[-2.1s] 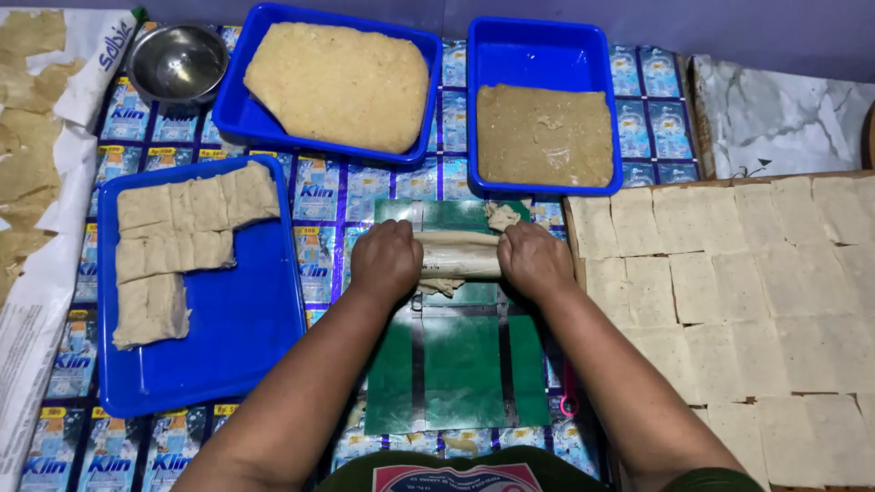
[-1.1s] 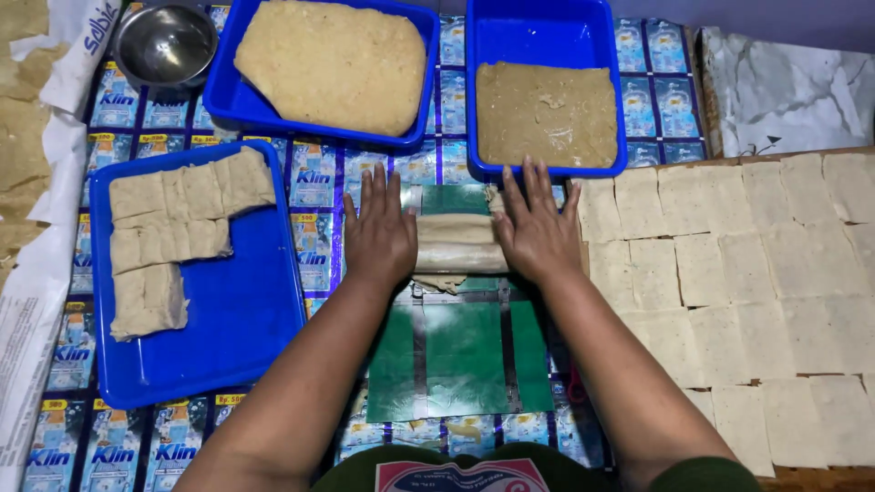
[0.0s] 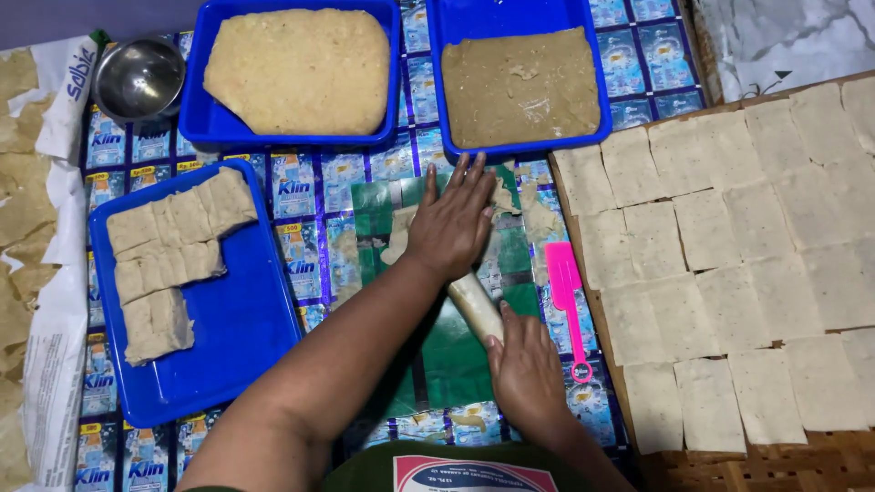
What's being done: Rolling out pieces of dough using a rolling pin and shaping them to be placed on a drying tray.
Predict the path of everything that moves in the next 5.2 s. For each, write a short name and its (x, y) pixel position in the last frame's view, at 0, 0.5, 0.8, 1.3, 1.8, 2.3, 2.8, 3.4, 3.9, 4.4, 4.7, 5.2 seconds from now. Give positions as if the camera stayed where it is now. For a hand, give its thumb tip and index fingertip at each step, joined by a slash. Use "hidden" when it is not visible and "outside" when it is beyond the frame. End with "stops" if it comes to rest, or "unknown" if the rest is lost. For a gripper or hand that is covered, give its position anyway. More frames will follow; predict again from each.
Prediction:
wooden rolling pin: (469, 297) (474, 276) (418, 227) (412, 249) (416, 259) (410, 255) (458, 317) (501, 298) (419, 265) (418, 244) (428, 280) (416, 219)
flattened piece of dough: (427, 238) (435, 240) (424, 241) (418, 226) (420, 232) (420, 228) (441, 249) (423, 233) (425, 229) (428, 227) (433, 238) (433, 255)
left hand: (492, 210)/(493, 169) (474, 202)/(472, 183) (379, 211)/(365, 218) (362, 229)/(353, 188) (366, 233)/(354, 196) (371, 221)/(357, 194) (462, 255)/(465, 208) (520, 197)/(519, 156) (374, 259)/(367, 227) (371, 224)/(357, 194) (385, 299)/(366, 260) (362, 171)/(348, 140)
right hand: (492, 337)/(506, 303) (506, 329)/(516, 285) (453, 243)/(440, 201) (433, 205)/(439, 163) (441, 215)/(447, 169) (434, 274)/(427, 226) (474, 364)/(491, 311) (520, 354)/(535, 312) (449, 267)/(453, 219) (448, 211)/(468, 164) (462, 289)/(483, 236) (437, 160)/(450, 117)

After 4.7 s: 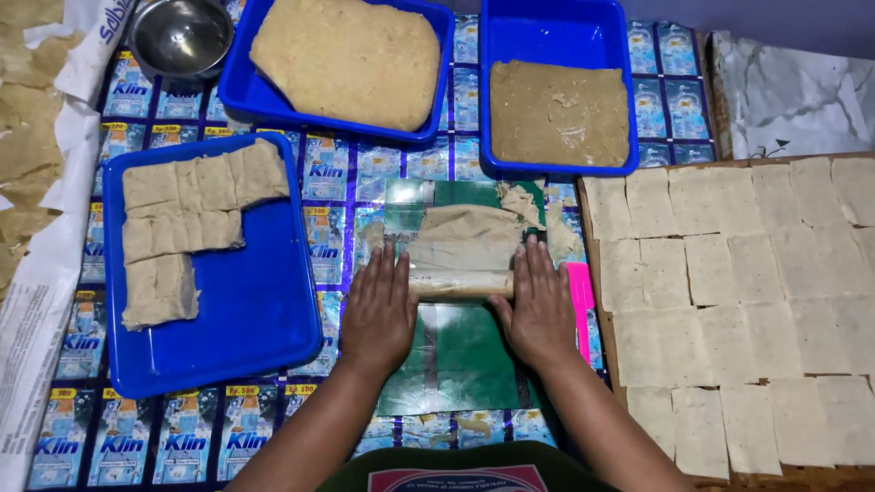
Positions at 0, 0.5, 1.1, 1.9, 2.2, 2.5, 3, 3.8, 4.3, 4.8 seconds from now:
wooden rolling pin: (459, 283) (455, 224) (450, 270) (359, 250) (351, 248) (350, 247) (352, 237) stops
pink plastic spatula: (581, 309) (581, 309) (581, 309) (569, 315) (524, 344) (516, 341) (510, 288) (571, 285) (538, 283) (475, 285)
flattened piece of dough: (465, 245) (460, 264) (459, 240) stops
left hand: (416, 294)/(404, 254) (414, 170)/(404, 139) (411, 274)/(404, 236) (373, 324)/(376, 299) (376, 323)/(378, 297) (377, 322)/(379, 296) stops
right hand: (489, 296)/(518, 249) (487, 173)/(503, 136) (485, 276)/(500, 236) (562, 335)/(577, 315) (523, 357)/(533, 354) (513, 355)/(523, 354) (510, 302)/(518, 303) (583, 288)/(579, 286) (548, 286)/(548, 285) (491, 287)/(490, 281)

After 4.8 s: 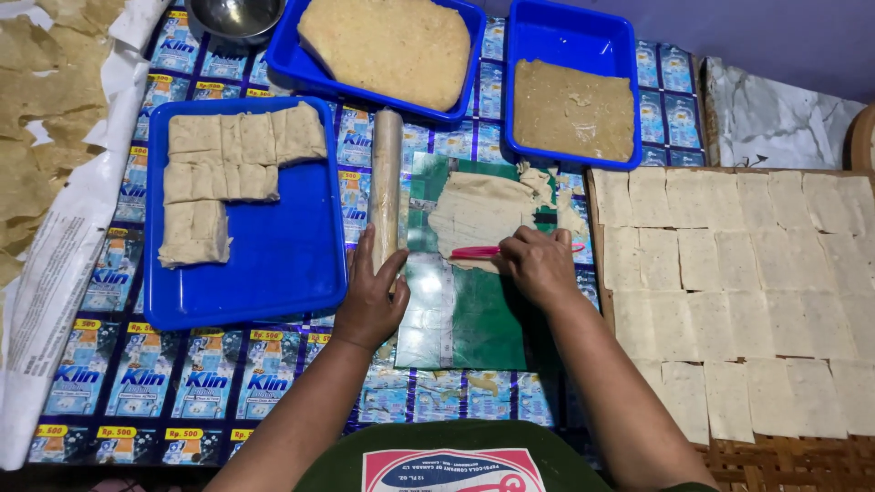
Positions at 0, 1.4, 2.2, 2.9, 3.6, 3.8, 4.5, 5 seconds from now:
pink plastic spatula: (495, 253) (453, 259) (523, 252) (584, 224) (551, 215) (534, 211) (551, 253) (564, 215)
right hand: (505, 261)/(505, 255) (450, 278)/(458, 279) (528, 263)/(524, 254) (573, 229)/(577, 227) (544, 220)/(549, 222) (527, 218)/(532, 219) (556, 266)/(546, 247) (559, 212)/(546, 220)

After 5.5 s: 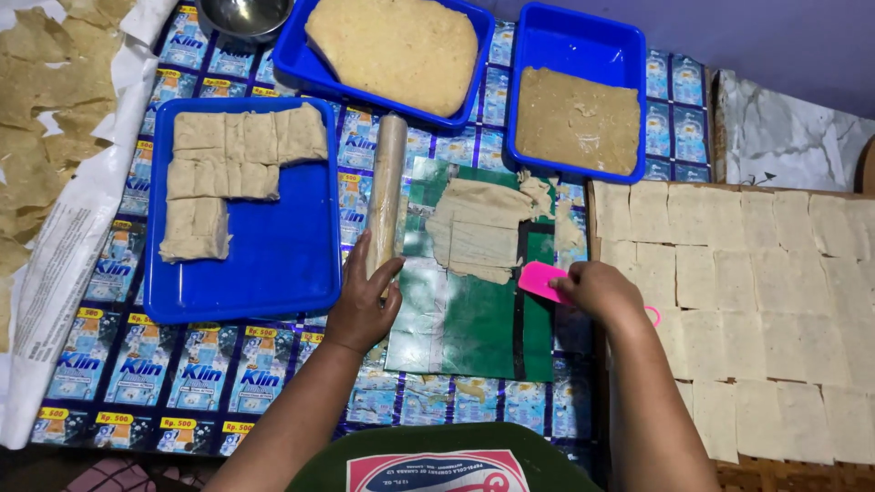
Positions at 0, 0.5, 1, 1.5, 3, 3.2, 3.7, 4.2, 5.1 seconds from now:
wooden rolling pin: (386, 197) (384, 196) (387, 195) (384, 195) (380, 201) (382, 209) (389, 218) stops
pink plastic spatula: (563, 290) (503, 288) (529, 222) (487, 232) (551, 270) (553, 267) (537, 282) (524, 268) (549, 282)
left hand: (393, 283)/(403, 261) (392, 282)/(402, 258) (393, 281)/(404, 259) (392, 281)/(402, 258) (397, 284)/(400, 252) (404, 296)/(402, 260) (434, 282)/(449, 255) (473, 230)/(487, 242) (471, 187)/(478, 225)
right hand: (555, 281)/(568, 289) (497, 284)/(510, 291) (530, 227)/(539, 231) (479, 249)/(494, 240) (549, 277)/(541, 284) (557, 275)/(546, 278) (536, 286)/(533, 299) (520, 278)/(520, 284) (528, 318)/(535, 305)

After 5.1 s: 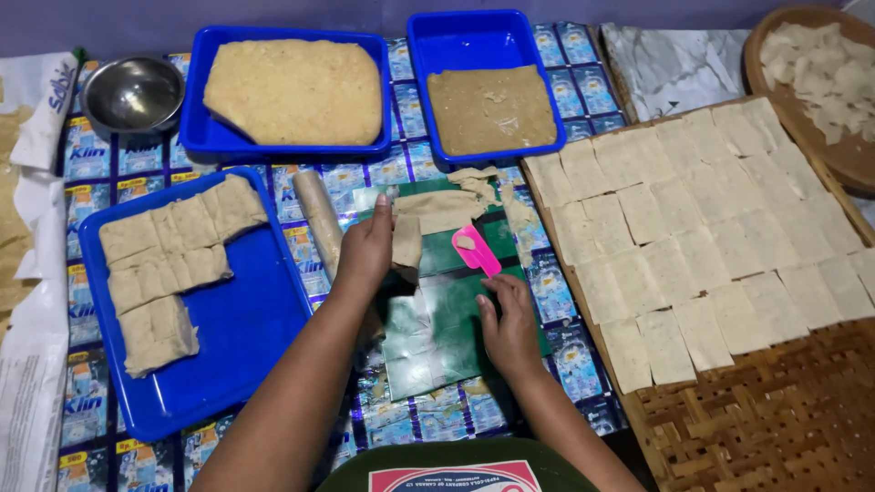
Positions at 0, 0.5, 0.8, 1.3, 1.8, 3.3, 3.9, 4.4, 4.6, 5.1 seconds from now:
pink plastic spatula: (483, 258) (483, 258) (483, 258) (483, 258) (483, 258) (483, 258) (477, 262) (426, 306) (420, 264) (485, 253)
thin dough rectangle: (406, 245) (577, 345) (633, 395) (648, 406) (658, 405) (656, 420) stops
left hand: (385, 195)/(407, 228) (566, 304)/(556, 322) (600, 362)/(600, 369) (634, 371)/(644, 362) (648, 369)/(666, 358) (492, 361)/(520, 340) (377, 338)/(386, 310) (381, 336)/(377, 301) (382, 336)/(380, 302) (387, 337)/(387, 302)
right hand: (481, 298)/(484, 284) (640, 343)/(592, 331) (698, 403)/(654, 386) (677, 432)/(670, 425) (691, 432)/(675, 411) (703, 466)/(700, 456) (495, 295)/(490, 278) (453, 319)/(443, 310) (445, 277)/(430, 265) (492, 281)/(484, 275)

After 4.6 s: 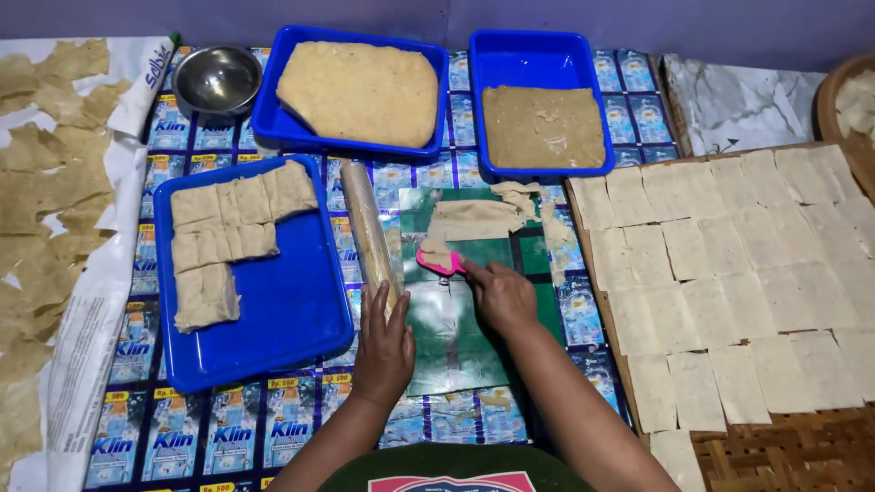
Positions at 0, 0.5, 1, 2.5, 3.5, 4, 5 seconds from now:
wooden rolling pin: (369, 239) (375, 239) (375, 241) (376, 243) (379, 238) (382, 231) (462, 220)
pink plastic spatula: (451, 264) (516, 262) (529, 232) (510, 210) (491, 230) (509, 218) (437, 344)
small clump of dough scraps: (517, 195) (517, 195) (520, 191) (481, 202) hidden hidden hidden
left hand: (407, 327)/(409, 293) (411, 328)/(416, 294) (411, 326)/(415, 296) (411, 326)/(417, 298) (412, 322)/(415, 295) (411, 302)/(371, 259) (427, 187)/(415, 201)
right hand: (475, 281)/(461, 268) (520, 291)/(513, 285) (531, 262)/(522, 251) (550, 225)/(524, 208) (521, 268)/(495, 233) (539, 258)/(515, 227) (504, 182)/(515, 191)

